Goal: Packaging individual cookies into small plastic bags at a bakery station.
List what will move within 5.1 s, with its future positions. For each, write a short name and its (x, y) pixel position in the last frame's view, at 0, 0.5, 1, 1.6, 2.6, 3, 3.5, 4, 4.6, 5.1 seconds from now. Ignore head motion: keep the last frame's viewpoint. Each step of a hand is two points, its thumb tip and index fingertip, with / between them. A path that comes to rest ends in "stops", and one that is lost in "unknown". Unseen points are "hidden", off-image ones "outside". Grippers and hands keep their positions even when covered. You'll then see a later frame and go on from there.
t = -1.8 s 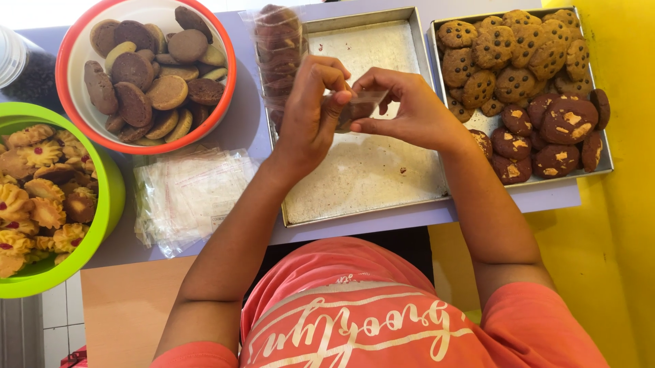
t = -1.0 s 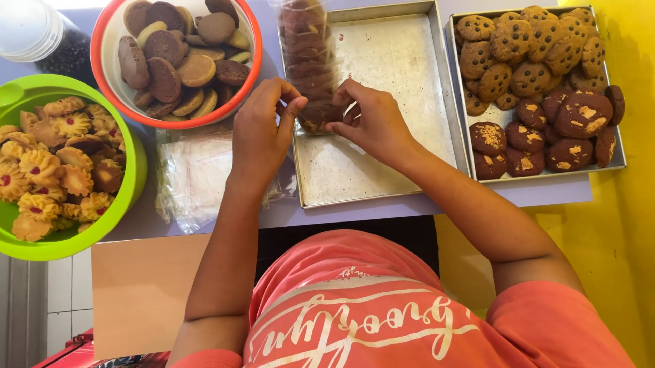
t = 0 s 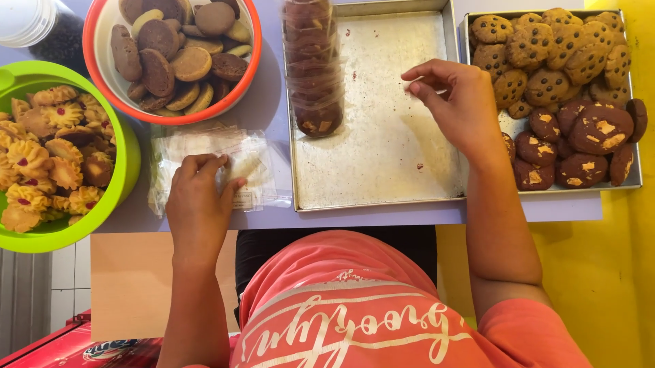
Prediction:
small clear plastic bag: hidden (224, 173) (222, 186) (244, 216) (392, 106) (400, 108) (394, 103) (409, 80) stops
left hand: (239, 180)/(225, 158) (231, 179)/(206, 149) (228, 179)/(193, 137) (247, 201)/(220, 145) (402, 69)/(388, 83) (395, 74)/(397, 83) (389, 80)/(397, 78) (407, 96)/(409, 60) (375, 76)/(400, 77) (390, 86)/(405, 60)
right hand: (410, 86)/(403, 79) (403, 85)/(415, 55) (405, 78)/(418, 47) (389, 107)/(398, 67) (405, 64)/(413, 62) (415, 73)/(424, 75) (410, 73)/(399, 79) (444, 49)/(430, 63) (419, 86)/(414, 73) (412, 85)/(402, 75)

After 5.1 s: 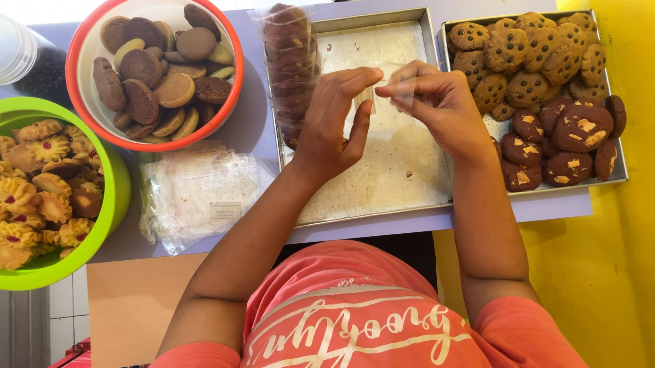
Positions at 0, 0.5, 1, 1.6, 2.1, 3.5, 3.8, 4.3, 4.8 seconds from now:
chocolate cookie with crumb topping: (487, 151) (487, 151) (487, 151) (481, 151) (494, 135) (407, 92) (403, 92) (395, 95) (391, 100)
left hand: (367, 101)/(379, 77) (384, 104)/(385, 74) (374, 96)/(377, 89) (381, 101)/(386, 92) (381, 101)/(386, 93) (364, 92)/(372, 73) (365, 94)/(373, 73) (348, 95)/(359, 70) (347, 96)/(362, 71)
right hand: (390, 99)/(380, 89) (390, 104)/(379, 94) (458, 87)/(454, 84) (476, 173)/(484, 135) (501, 143)/(507, 123) (426, 92)/(435, 82) (423, 92)/(431, 83) (417, 97)/(420, 87) (412, 100)/(413, 88)

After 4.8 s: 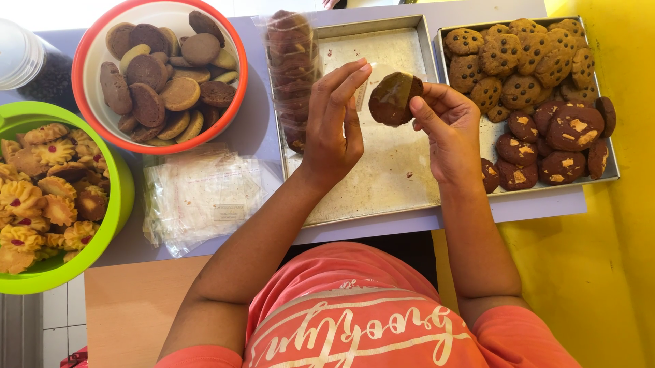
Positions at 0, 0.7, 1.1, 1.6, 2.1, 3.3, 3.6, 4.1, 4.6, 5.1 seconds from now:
chocolate cookie with crumb topping: (395, 99) (388, 103) (386, 104) (386, 111) (369, 102) (374, 97) (372, 97) (372, 97) (371, 93) (334, 102)
small clear plastic bag: (385, 95) (384, 102) (386, 104) (386, 108) (369, 96) (374, 95) (372, 94) (371, 94) (371, 90) (339, 98)
left hand: (351, 97)/(366, 72) (343, 117)/(373, 64) (375, 107)/(363, 60) (381, 107)/(378, 87) (347, 100)/(331, 84) (358, 87)/(358, 86) (353, 89)/(356, 87) (353, 89)/(358, 81) (372, 93)/(356, 66) (310, 92)/(307, 93)
right hand: (413, 101)/(414, 90) (403, 105)/(405, 92) (405, 107)/(406, 90) (461, 72)/(428, 70) (379, 73)/(374, 51) (392, 75)/(389, 65) (389, 74)/(391, 78) (398, 67)/(395, 74) (404, 67)/(402, 74) (428, 53)/(429, 43)

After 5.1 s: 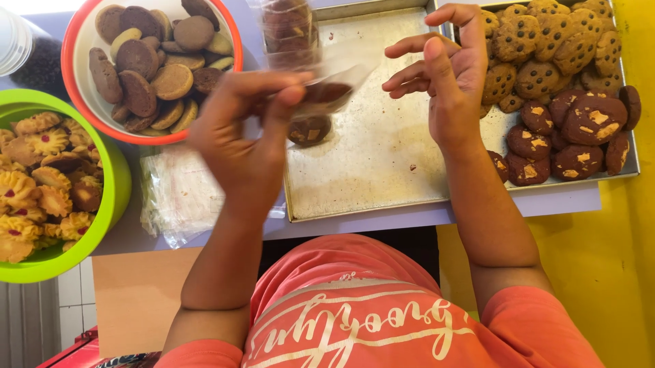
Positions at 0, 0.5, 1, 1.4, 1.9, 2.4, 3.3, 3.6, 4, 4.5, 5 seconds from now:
chocolate cookie with crumb topping: (321, 97) (306, 148) (308, 141) (296, 143) stops
small clear plastic bag: (327, 92) (308, 148) (308, 141) (296, 143) stops
small clear plastic bag: hidden hidden hidden hidden (221, 184) (200, 158) (387, 68) (377, 60) (382, 59) (387, 67) (400, 85)
left hand: (296, 85)/(294, 86) (296, 144)/(294, 147) (283, 133)/(286, 131) (242, 180)/(214, 154) (212, 180)/(208, 173) (169, 198)/(166, 193) (372, 84)/(385, 59) (373, 85)/(384, 54) (371, 83)/(385, 49) (369, 83)/(374, 42) (385, 97)/(397, 56)
right hand: (432, 40)/(434, 27) (379, 69)/(382, 60) (335, 168)/(328, 160) (337, 175)/(324, 162) (346, 160)/(332, 146) (357, 107)/(352, 88) (382, 54)/(397, 51) (371, 61)/(377, 55) (376, 65)/(387, 70) (373, 80)/(388, 86) (375, 117)/(376, 105)

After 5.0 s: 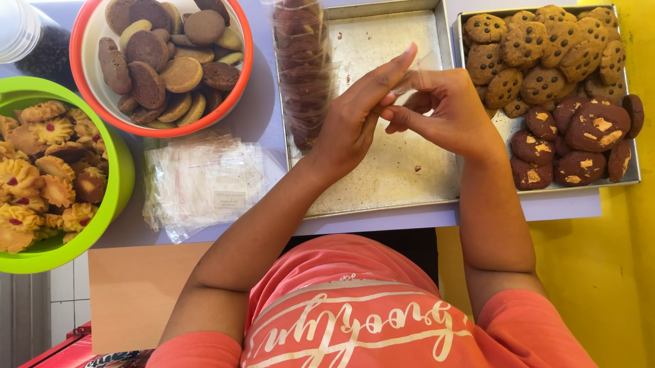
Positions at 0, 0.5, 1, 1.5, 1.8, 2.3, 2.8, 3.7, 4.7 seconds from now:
small clear plastic bag: (409, 84) (422, 83) (421, 96) (423, 99) (424, 97) (419, 92) (409, 87) (418, 90) (420, 93)
chocolate cookie with almond flakes: (500, 172) (500, 172) (500, 172) (500, 172) (500, 172) (500, 172) (499, 172) (498, 173) (461, 82)
left hand: (394, 96)/(408, 55) (379, 84)/(405, 55) (389, 94)/(398, 57) (399, 94)/(404, 78) (400, 95)/(407, 72) (397, 93)/(401, 86) (385, 87)/(384, 91) (393, 92)/(398, 94) (396, 97)/(403, 91)
right hand: (382, 115)/(385, 103) (387, 90)/(387, 80) (386, 100)/(383, 100) (378, 106)/(387, 104) (377, 102)/(387, 103) (377, 99)/(393, 101) (404, 116)/(416, 90) (491, 162)/(488, 156) (481, 73)/(486, 64)

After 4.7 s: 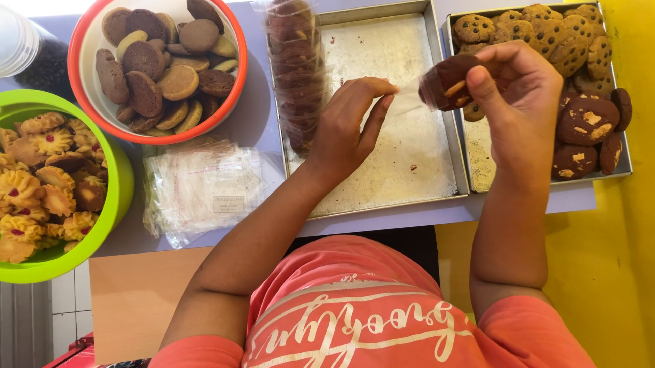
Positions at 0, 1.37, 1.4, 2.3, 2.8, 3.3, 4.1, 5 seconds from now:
small clear plastic bag: (411, 94) (402, 82) (400, 83) (390, 97) (391, 101) (395, 101) (402, 104) (392, 109)
chocolate cookie with almond flakes: (450, 83) (405, 81) (403, 82) (390, 96) (390, 101) (394, 103) (398, 110) (391, 115)
left hand: (388, 99)/(395, 93) (374, 85)/(401, 65) (375, 84)/(399, 65) (404, 112)/(391, 59) (403, 108)/(384, 53) (406, 111)/(385, 54) (410, 118)/(403, 73) (405, 141)/(384, 108)
right hand: (469, 73)/(474, 64) (423, 62)/(425, 72) (422, 63)/(423, 73) (411, 88)/(415, 70) (415, 85)/(404, 76) (417, 76)/(417, 70) (418, 77)/(439, 67) (377, 117)/(393, 90)

